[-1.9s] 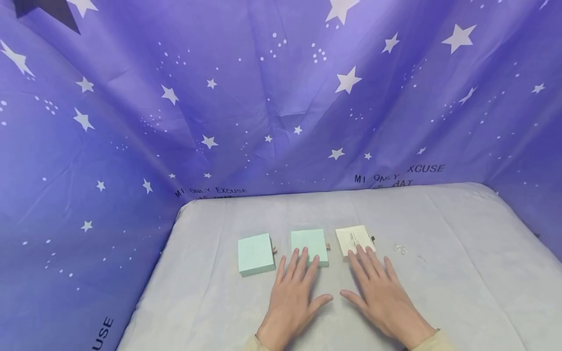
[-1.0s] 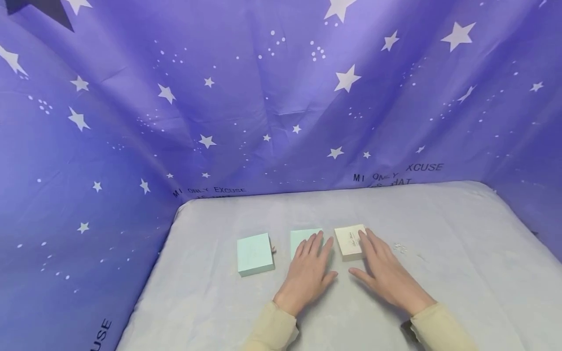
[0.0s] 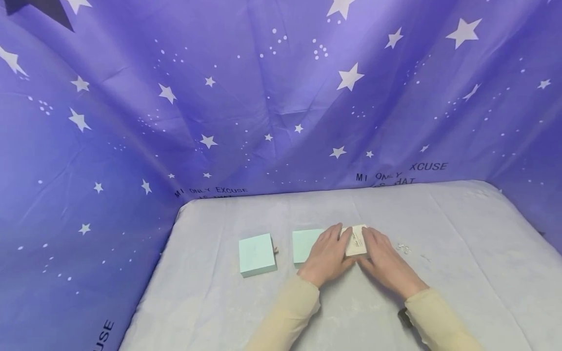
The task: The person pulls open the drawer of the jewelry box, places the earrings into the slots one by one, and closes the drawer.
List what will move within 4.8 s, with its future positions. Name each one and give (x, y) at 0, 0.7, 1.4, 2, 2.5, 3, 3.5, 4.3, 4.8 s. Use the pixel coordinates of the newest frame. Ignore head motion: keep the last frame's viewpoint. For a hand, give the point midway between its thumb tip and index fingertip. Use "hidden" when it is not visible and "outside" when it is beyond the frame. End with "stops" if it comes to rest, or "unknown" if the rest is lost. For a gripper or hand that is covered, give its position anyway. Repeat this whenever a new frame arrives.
cream jewelry box with sliding drawer: (355, 242) (355, 241) (356, 241) (356, 242) (356, 248) (353, 258) (352, 265) (350, 281) (343, 287)
left hand: (362, 243) (365, 245) (363, 245) (364, 246) (363, 252) (359, 262) (358, 271) (356, 286) (347, 292)
right hand: (369, 243) (368, 244) (367, 246) (367, 247) (367, 254) (364, 263) (364, 272) (362, 288) (355, 294)

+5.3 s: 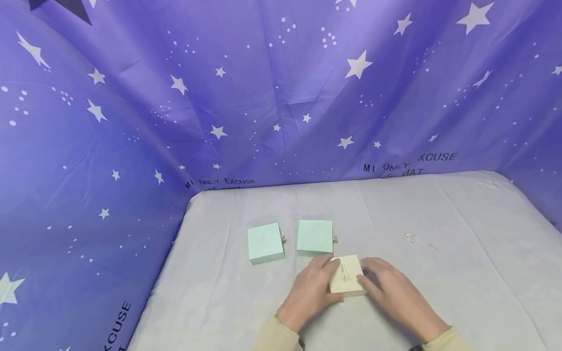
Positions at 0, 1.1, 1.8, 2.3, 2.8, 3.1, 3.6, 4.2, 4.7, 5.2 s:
cream jewelry box with sliding drawer: (348, 275) (347, 276) (348, 275) (352, 275) (355, 276) (356, 275) stops
right hand: (367, 271) (368, 275) (373, 275) (382, 276) (388, 276) (394, 274) (405, 272) (413, 263) (427, 237) (422, 233)

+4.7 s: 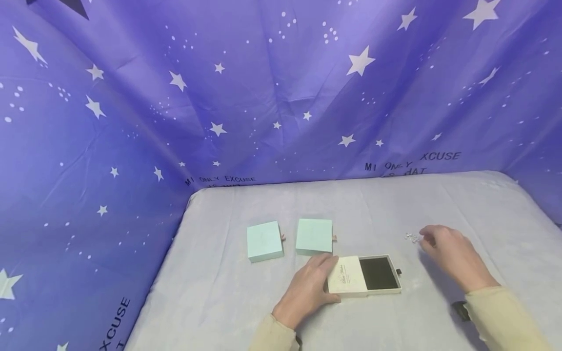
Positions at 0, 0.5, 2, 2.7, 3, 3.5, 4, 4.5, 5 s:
small silver earring: (414, 239) (414, 239) (408, 234) (406, 233) (403, 232) (404, 236) (397, 242) (389, 255) (381, 264)
right hand: (429, 237) (423, 234) (418, 234) (416, 237) (411, 236) (413, 238) (407, 245) (399, 260) (392, 268)

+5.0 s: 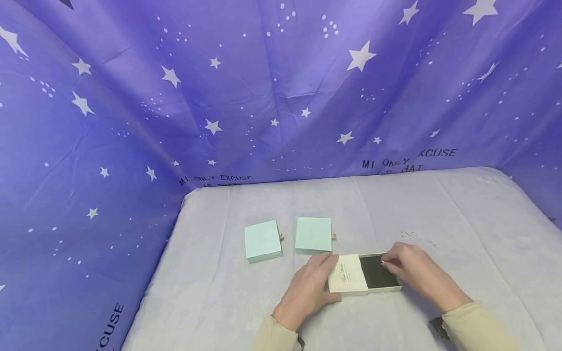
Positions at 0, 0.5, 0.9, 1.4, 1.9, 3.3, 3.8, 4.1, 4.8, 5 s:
right hand: (392, 266) (389, 272) (390, 274) (394, 273) (390, 271) (381, 269) (384, 258) (393, 249) (413, 237) (414, 238)

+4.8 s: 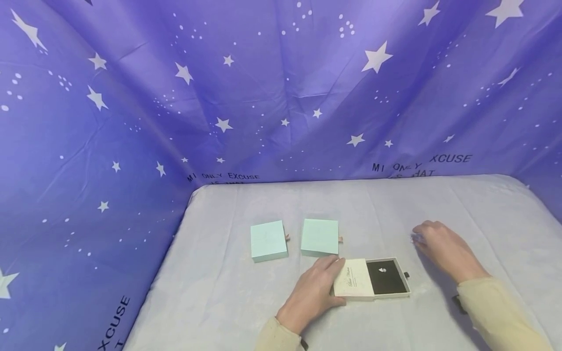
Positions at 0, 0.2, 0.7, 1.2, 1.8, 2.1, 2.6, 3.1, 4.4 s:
small silver earring: (414, 237) (414, 237) (412, 236) (411, 238) (410, 239) (411, 238) (413, 248) (401, 264) (385, 282)
right hand: (424, 243) (425, 244) (423, 242) (421, 241) (421, 242) (423, 241) (422, 254) (411, 269) (395, 291)

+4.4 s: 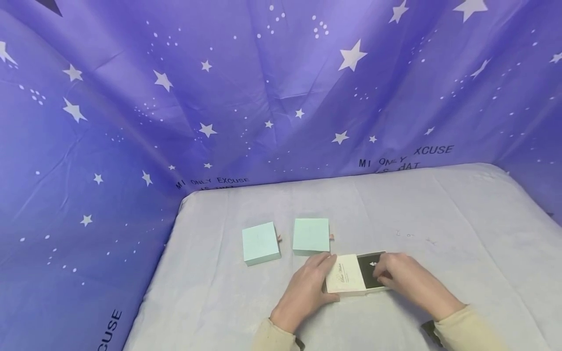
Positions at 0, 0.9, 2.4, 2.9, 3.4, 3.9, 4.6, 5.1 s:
right hand: (384, 283) (383, 282) (393, 267) (407, 265) (403, 267) (401, 268) stops

